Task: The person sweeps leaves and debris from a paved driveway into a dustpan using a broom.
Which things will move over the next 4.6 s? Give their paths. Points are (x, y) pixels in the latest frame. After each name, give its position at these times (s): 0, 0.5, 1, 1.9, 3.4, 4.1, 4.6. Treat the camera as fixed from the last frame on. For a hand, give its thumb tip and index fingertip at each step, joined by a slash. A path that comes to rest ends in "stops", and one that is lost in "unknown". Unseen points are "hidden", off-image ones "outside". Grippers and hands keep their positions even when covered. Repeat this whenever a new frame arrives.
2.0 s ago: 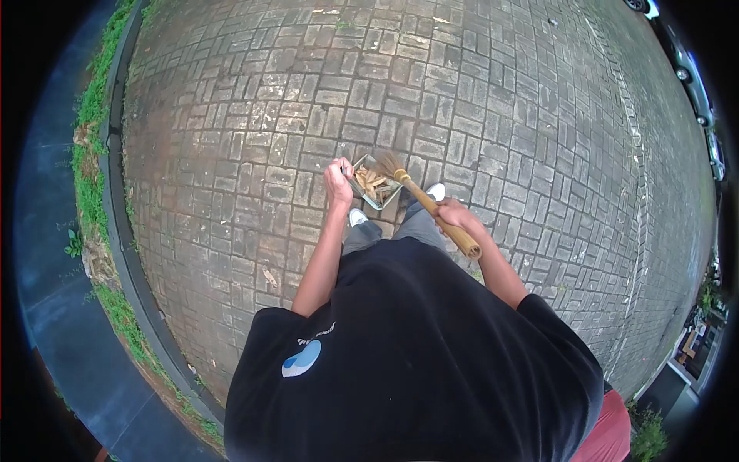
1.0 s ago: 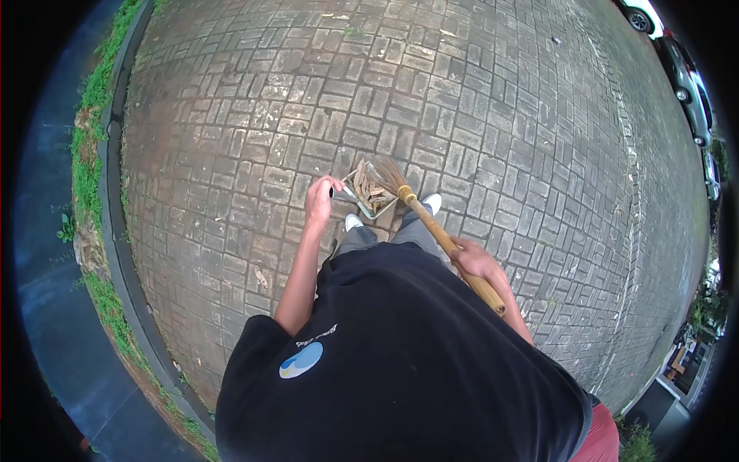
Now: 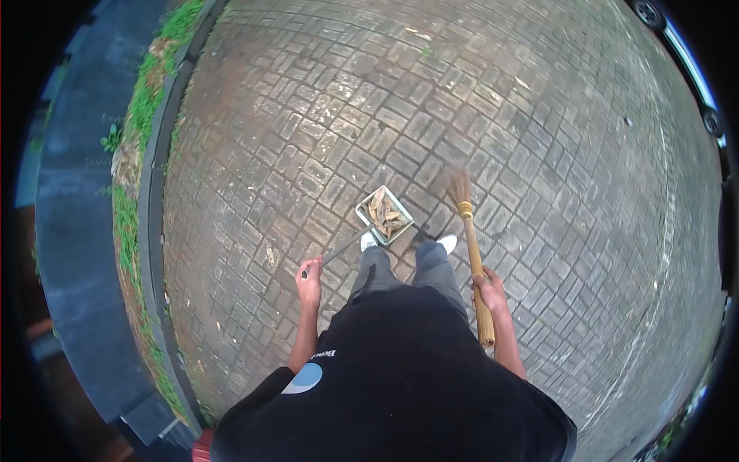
stick broom with bamboo handle: (472, 247) (464, 223) (471, 282) (567, 213) (603, 66) (595, 61) (605, 60)
long-handled dustpan: (385, 215) (354, 234) (369, 208) (558, 96) (578, 33) (581, 33) (577, 37)
left hand: (315, 260)/(320, 262) (288, 260)/(298, 262) (274, 209)/(287, 213) (463, 43)/(473, 61) (556, 9)/(559, 20) (559, 11)/(561, 22) (554, 16)/(557, 28)
right hand: (475, 279)/(481, 266) (468, 260)/(469, 265) (450, 320)/(448, 327) (550, 241)/(558, 241) (612, 73)/(608, 76) (601, 67)/(596, 68) (613, 64)/(608, 67)

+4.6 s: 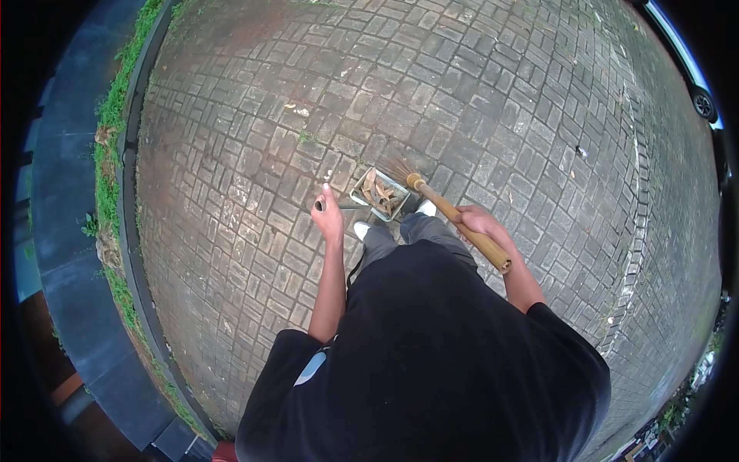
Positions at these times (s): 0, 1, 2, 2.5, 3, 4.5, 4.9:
stick broom with bamboo handle: (445, 208) (413, 161) (281, 112) (264, 106) (248, 96) (236, 110) (280, 95)
long-handled dustpan: (380, 194) (355, 186) (207, 128) (202, 131) (191, 127) (197, 122) (201, 121)
left hand: (325, 186)/(334, 205) (255, 218)/(271, 222) (201, 200)/(204, 200) (205, 202)/(208, 201) (170, 146)/(176, 150) (176, 116)/(177, 126) (177, 122)/(183, 129)
right hand: (456, 218)/(452, 216) (418, 193)/(424, 175) (294, 131)/(304, 132) (277, 121)/(284, 122) (253, 106)/(260, 106) (242, 116)/(248, 119) (282, 113)/(289, 114)

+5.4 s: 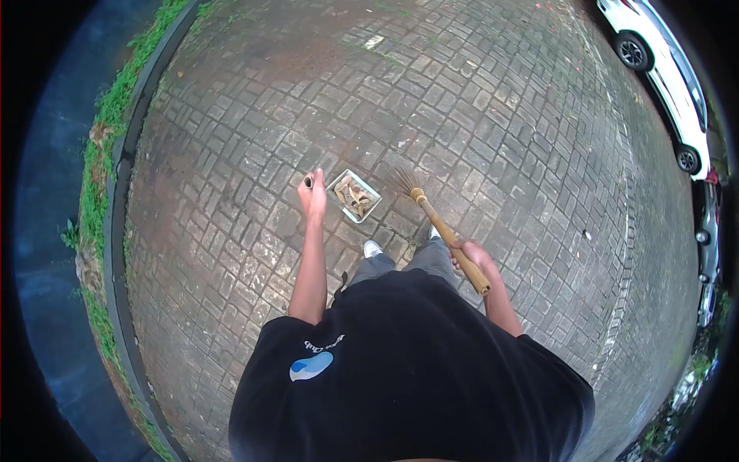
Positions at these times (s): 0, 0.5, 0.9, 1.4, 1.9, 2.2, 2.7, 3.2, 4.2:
stick broom with bamboo handle: (440, 225) (440, 229) (492, 224) (567, 249) (583, 302) (585, 313) (609, 308) (579, 375) (586, 397)
long-handled dustpan: (353, 196) (390, 189) (420, 189) (525, 199) (603, 233) (622, 254) (626, 281) (627, 322) (612, 372)
left hand: (318, 169)/(319, 186) (361, 153)/(358, 169) (380, 136)/(376, 151) (495, 142)/(488, 154) (610, 168)/(604, 172) (634, 219)/(628, 219) (642, 272)/(636, 267) (646, 309)/(641, 305) (624, 369)/(621, 364)
right hand: (454, 244)/(450, 249) (444, 242)/(441, 247) (503, 238)/(495, 242) (561, 257)/(560, 258) (580, 301)/(575, 300) (582, 304)/(577, 308) (607, 311)/(602, 308) (581, 366)/(577, 367) (591, 389)/(582, 392)

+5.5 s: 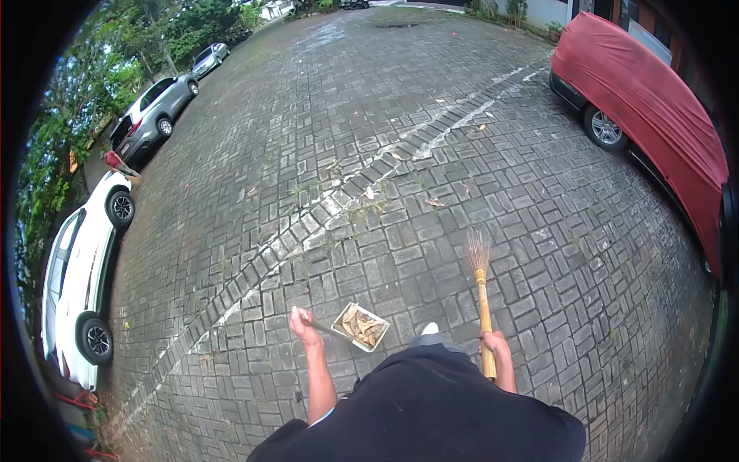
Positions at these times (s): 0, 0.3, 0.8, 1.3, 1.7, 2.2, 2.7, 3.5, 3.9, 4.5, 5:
stick broom with bamboo handle: (484, 305) (486, 271) (496, 221) (478, 156) (470, 148) (491, 131) (494, 141) (475, 138) (455, 118) (389, 140) (382, 140)
long-handled dustpan: (360, 327) (388, 272) (431, 198) (435, 156) (439, 143) (447, 133) (453, 132) (449, 133) (425, 125) (356, 135) (349, 137)
left hand: (291, 309)/(304, 319) (312, 247)/(324, 255) (359, 176)/(369, 184) (390, 141)/(397, 147) (405, 129)/(412, 136) (416, 125)/(423, 131) (419, 124)/(426, 128) (406, 130)/(414, 133) (370, 127)/(379, 131) (325, 136)/(333, 139) (320, 137)/(328, 141)
right hand: (480, 335)/(481, 341) (488, 299)/(492, 304) (496, 238)/(497, 242) (482, 167)/(487, 167) (472, 156)/(474, 156) (501, 129)/(499, 135) (498, 142)/(496, 147) (484, 137)/(482, 143) (462, 117)/(458, 122) (396, 137)/(395, 144) (388, 142)/(388, 141)

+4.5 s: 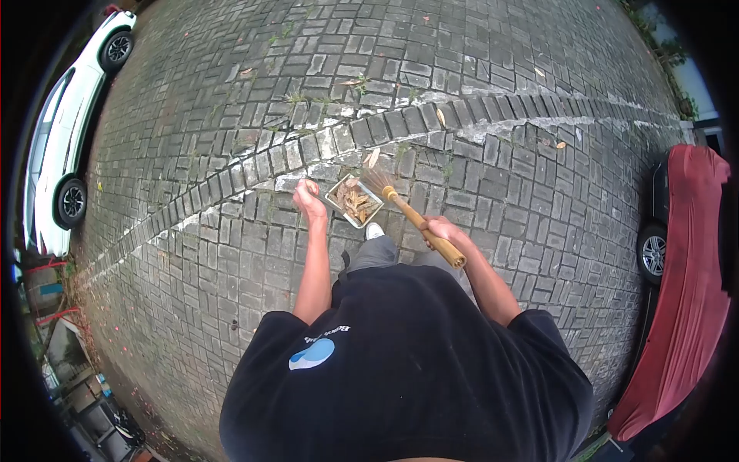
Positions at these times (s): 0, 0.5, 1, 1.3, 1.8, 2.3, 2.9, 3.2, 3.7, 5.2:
stick broom with bamboo handle: (411, 214) (411, 178) (401, 199) (387, 178) (392, 181) (458, 117) (462, 71) (433, 82) (391, 67) (339, 46)
long-handled dustpan: (354, 201) (341, 196) (332, 189) (331, 191) (311, 176) (355, 90) (394, 45) (375, 32) hidden (275, 32)
left hand: (298, 181)/(311, 192) (289, 174)/(303, 185) (261, 181)/(275, 188) (259, 181)/(273, 188) (232, 191)/(247, 197) (286, 89)/(300, 99) (345, 31)/(352, 41) (330, 25)/(337, 34) unknown
right hand: (422, 227)/(418, 221) (414, 195)/(419, 181) (424, 212)/(422, 203) (395, 199)/(399, 187) (418, 200)/(415, 189) (454, 128)/(458, 126) (475, 77)/(474, 83) (435, 89)/(435, 92) (404, 70)/(409, 82) (340, 50)/(345, 54)

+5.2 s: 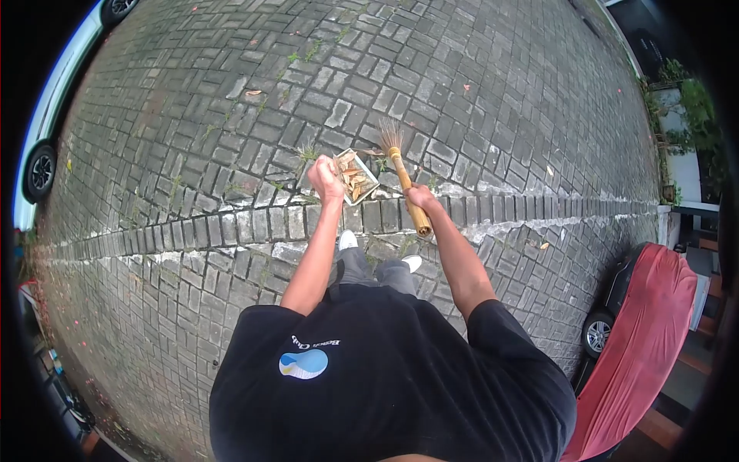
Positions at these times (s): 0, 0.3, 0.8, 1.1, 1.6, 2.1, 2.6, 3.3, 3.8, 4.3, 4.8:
stick broom with bamboo handle: (404, 178) (417, 204) (426, 194) (399, 203) (412, 231) (381, 246) (464, 276) (534, 311) (572, 309) (595, 291) (595, 293)
long-handled dustpan: (352, 178) (357, 176) (354, 188) (337, 203) (333, 208) (339, 211) (403, 205) (562, 241) (595, 256) (603, 266) (608, 268)
left hand: (321, 157)/(330, 170) (324, 142)/(333, 156) (290, 166)/(305, 179) (288, 189)/(299, 199) (282, 196)/(294, 206) (272, 209)/(285, 219) (303, 202)/(317, 215) (548, 192)/(543, 204) (596, 215)/(592, 224) (605, 242)/(602, 249) (608, 261)/(603, 266)
right hand: (407, 191)/(406, 188) (433, 216)/(428, 217) (432, 214)/(431, 203) (401, 218)/(402, 210) (427, 253)/(423, 239) (396, 266)/(394, 256) (477, 317)/(475, 294) (521, 326)/(519, 326) (565, 315)/(561, 317) (593, 296)/(591, 296) (596, 302)/(592, 298)

